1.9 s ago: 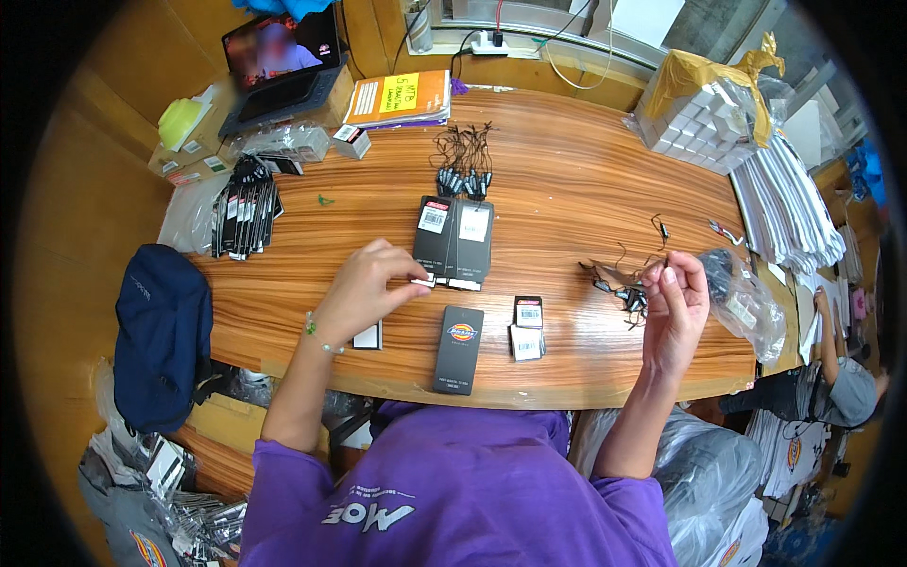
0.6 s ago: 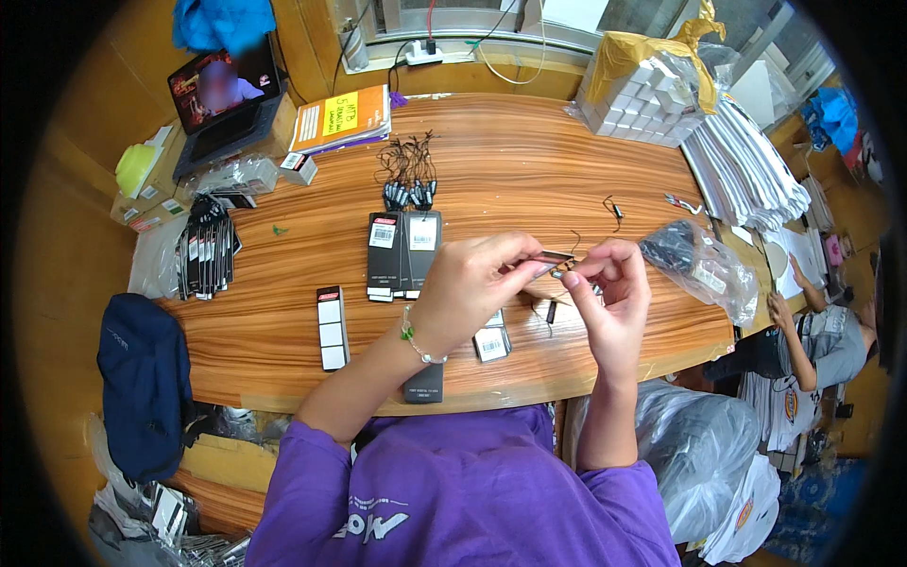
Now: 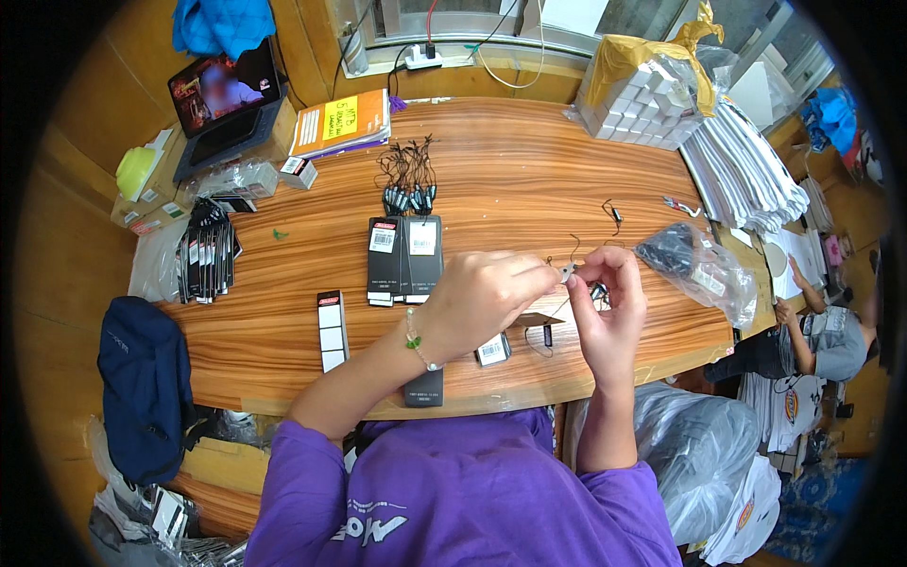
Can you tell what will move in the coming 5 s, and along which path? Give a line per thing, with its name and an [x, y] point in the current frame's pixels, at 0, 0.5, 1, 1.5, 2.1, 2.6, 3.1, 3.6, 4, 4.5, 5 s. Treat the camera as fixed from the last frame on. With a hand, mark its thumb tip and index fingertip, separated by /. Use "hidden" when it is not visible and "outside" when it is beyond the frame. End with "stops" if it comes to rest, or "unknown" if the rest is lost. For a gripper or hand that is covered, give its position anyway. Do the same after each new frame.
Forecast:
black hang tag set with barcode label and cord: [536, 320] [533, 303] [529, 285] [540, 287] [521, 275] [507, 275] [514, 280] [525, 294] [518, 306] [516, 311] [497, 281]
narrow tag with white panels: [564, 272] [490, 229] hidden hidden hidden hidden hidden hidden hidden hidden hidden
left hand: [546, 294]/[552, 278] [548, 293]/[560, 282] [523, 275]/[530, 267] [556, 304]/[543, 252] [519, 266]/[520, 259] [511, 249]/[507, 231] [516, 253]/[515, 242] [516, 255]/[512, 245] [519, 263]/[517, 257] [532, 276]/[536, 261] [502, 269]/[491, 222]
right hand: [573, 278]/[589, 262] [580, 270]/[571, 263] [648, 244]/[635, 243] [657, 243]/[643, 236] [607, 251]/[607, 240] [594, 255]/[603, 244] [546, 268]/[556, 249] [546, 270]/[563, 256] [536, 278]/[554, 264] [530, 289]/[529, 273] [549, 192]/[526, 196]

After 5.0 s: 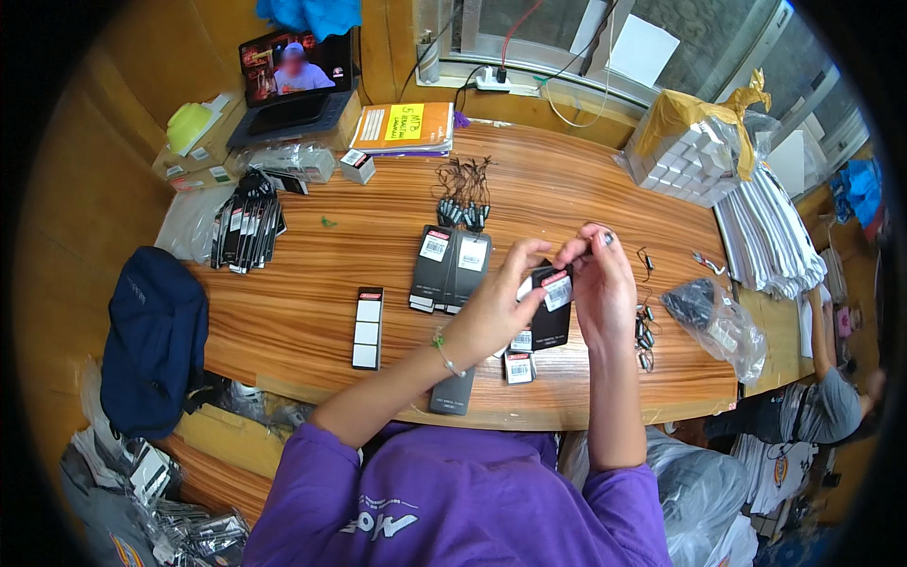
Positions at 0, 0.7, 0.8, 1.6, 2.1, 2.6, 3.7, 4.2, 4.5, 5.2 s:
black hang tag set with barcode label and cord: [550, 305] [510, 276] [497, 279] [480, 272] [473, 268] [481, 262] stops
black Dickies logo hang tag: [452, 390] [452, 390] [452, 390] [452, 390] [452, 390] [452, 390] [458, 370] [460, 367] [450, 353] [485, 346]
small barcode tag with red stripe: [520, 340] [520, 340] [520, 340] [520, 340] [520, 340] [520, 340] [526, 332] [533, 351] [518, 346] [492, 338]
left hand: [549, 296]/[546, 251] [539, 299]/[520, 226] [528, 291]/[517, 237] [468, 250]/[465, 230] [388, 289]/[375, 255] [393, 320]/[372, 274] [460, 373]/[464, 330] [461, 369]/[463, 325] [454, 340]/[457, 315] [477, 335]/[481, 321]
right hand: [605, 233]/[584, 233] [580, 153]/[559, 164] [598, 142]/[579, 152] [493, 117]/[486, 130] [482, 160]/[477, 169] [478, 148]/[477, 158] [525, 331]/[533, 300] [534, 348]/[536, 335] [524, 342]/[526, 332] [590, 311]/[595, 309]

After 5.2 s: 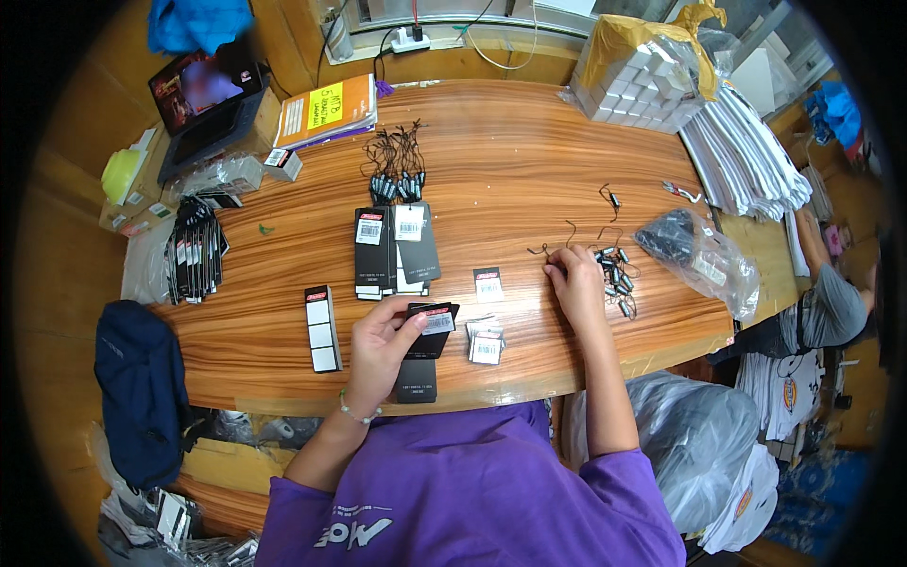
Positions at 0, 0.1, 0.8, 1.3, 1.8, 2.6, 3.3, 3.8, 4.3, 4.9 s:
black Dickies logo hang tag: [428, 333] [435, 333] [540, 318] [539, 308] [526, 314] [494, 253] [497, 258] [508, 248] [509, 253] [518, 257]
small barcode tag with red stripe: [437, 320] [441, 323] [550, 309] [548, 301] [527, 312] [497, 247] [498, 252] hidden hidden hidden
black cord with plastic seal: [556, 261] [556, 257] [564, 255] [552, 257] [537, 271] [523, 264] [511, 292] [520, 294] [509, 299] [525, 288]
left hand: [424, 319]/[426, 302] [424, 318]/[426, 302] [549, 294]/[551, 284] [548, 289]/[549, 277] [525, 302]/[529, 290] [487, 248]/[481, 232] [493, 251]/[493, 242] [493, 260]/[496, 246] [502, 265]/[503, 248] [512, 266]/[516, 252]
right hand: [553, 262]/[558, 260] [558, 254]/[561, 254] [571, 239]/[579, 228] [561, 242]/[577, 215] [611, 231]/[616, 211] [523, 262]/[526, 263] [518, 255]/[522, 257] [518, 258]/[521, 263] [520, 253]/[518, 258] [529, 259]/[538, 248]

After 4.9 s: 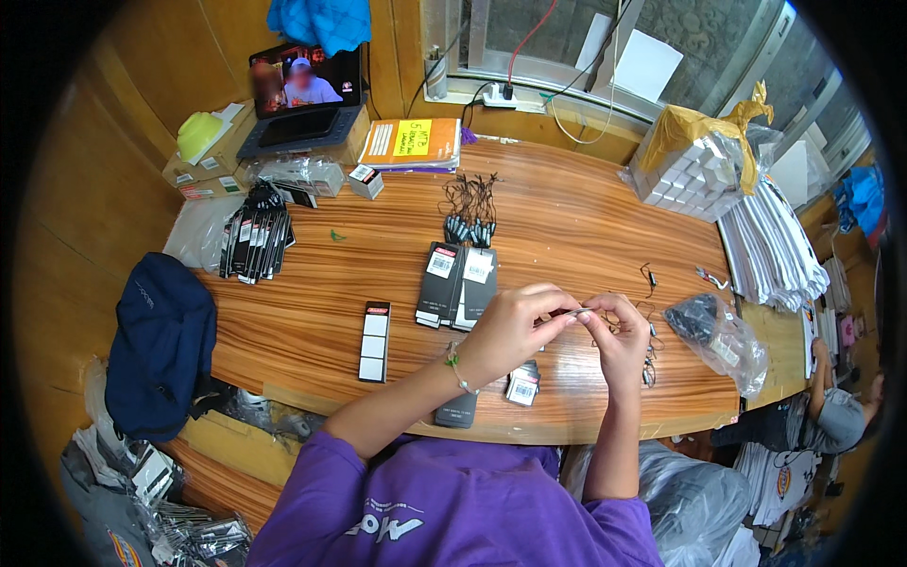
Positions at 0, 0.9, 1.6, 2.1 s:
black Dickies logo hang tag: [572, 313] [570, 341] [555, 306] [538, 315]
black cord with plastic seal: [573, 340] [598, 327] [578, 296] [556, 295]
narrow tag with white panels: [374, 342] [374, 342] [369, 335] [408, 301]
left hand: [568, 318]/[573, 308] [426, 296]/[418, 271] [367, 316]/[361, 294] [401, 262]/[396, 253]
right hand: [579, 317]/[588, 309] [629, 278]/[628, 270] [604, 278]/[600, 271] [564, 278]/[564, 275]

